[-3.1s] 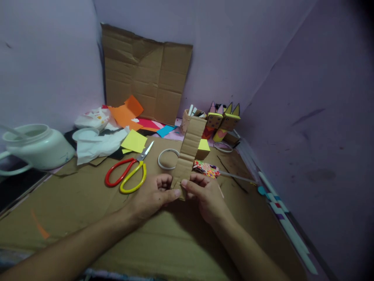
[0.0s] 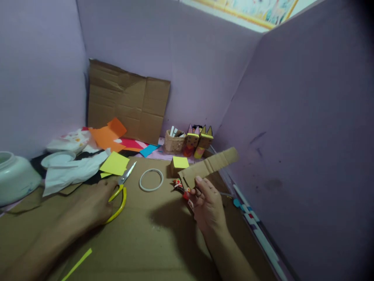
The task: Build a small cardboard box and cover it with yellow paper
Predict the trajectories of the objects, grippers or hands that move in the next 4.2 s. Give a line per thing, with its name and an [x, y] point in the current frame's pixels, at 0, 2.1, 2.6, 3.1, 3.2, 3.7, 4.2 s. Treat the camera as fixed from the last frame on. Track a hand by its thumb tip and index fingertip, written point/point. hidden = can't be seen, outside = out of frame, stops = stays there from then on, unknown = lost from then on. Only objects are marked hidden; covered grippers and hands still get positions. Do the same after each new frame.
red and yellow scissors: hidden [143, 202] [141, 205] [137, 209] [137, 211] [98, 195] [107, 200]
brown cardboard strip: [207, 167] [187, 191] [190, 191] [194, 193] [196, 193] [187, 174] [164, 168]
right hand: [195, 177]/[198, 184] [161, 186]/[168, 180] [163, 186]/[169, 176] unknown

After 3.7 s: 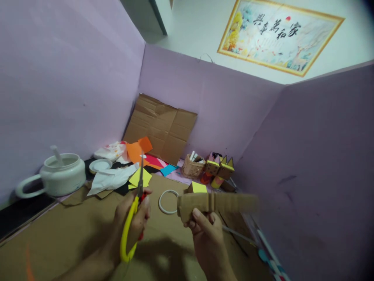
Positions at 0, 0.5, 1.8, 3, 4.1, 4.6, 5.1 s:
brown cardboard strip: [215, 205] [190, 192] [176, 195] [177, 196] stops
left hand: [151, 198]/[153, 196] [135, 206]/[131, 206] [180, 220]/[168, 218] [179, 226]/[172, 218] [178, 228]/[173, 217] [180, 228]/[173, 219] [180, 231]/[177, 219]
right hand: [194, 210]/[195, 209] [184, 212]/[186, 218] [176, 214]/[176, 222] [174, 222]/[178, 225] [179, 215]/[177, 223] [175, 223]/[178, 226] [175, 224]/[178, 227]

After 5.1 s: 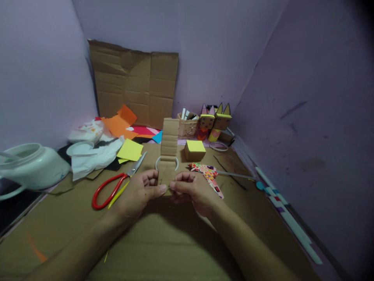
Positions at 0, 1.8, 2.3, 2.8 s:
red and yellow scissors: [120, 182] [127, 176] [162, 175] hidden
brown cardboard strip: [169, 156] [212, 139] [248, 129] [242, 135]
left hand: [173, 190]/[171, 179] [128, 176]/[127, 173] [157, 177]/[162, 154] unknown
right hand: [168, 185]/[174, 186] [195, 159]/[195, 161] [213, 152]/[215, 160] [202, 163]/[203, 169]

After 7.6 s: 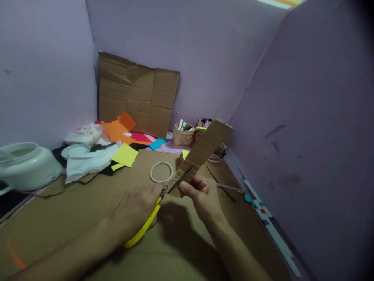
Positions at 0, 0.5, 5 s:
red and yellow scissors: hidden [158, 203] [139, 182]
brown cardboard strip: [199, 156] [198, 155] [183, 185]

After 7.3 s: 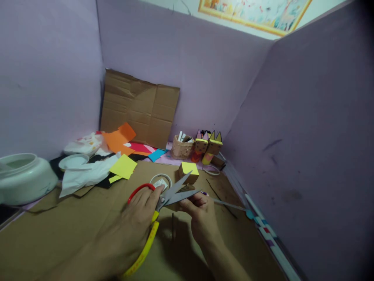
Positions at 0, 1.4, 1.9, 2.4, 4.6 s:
red and yellow scissors: [157, 210] [156, 219] [145, 198] [145, 195] [139, 197]
brown cardboard strip: [184, 195] [178, 204] [164, 224] [159, 216] [168, 202]
left hand: [149, 217]/[164, 190] [148, 233]/[167, 208] [158, 206]/[158, 191] [157, 205]/[155, 187] [165, 204]/[147, 186]
right hand: [178, 200]/[177, 201] [178, 200]/[176, 204] [163, 222]/[165, 228] [163, 219]/[163, 218] [170, 205]/[168, 200]

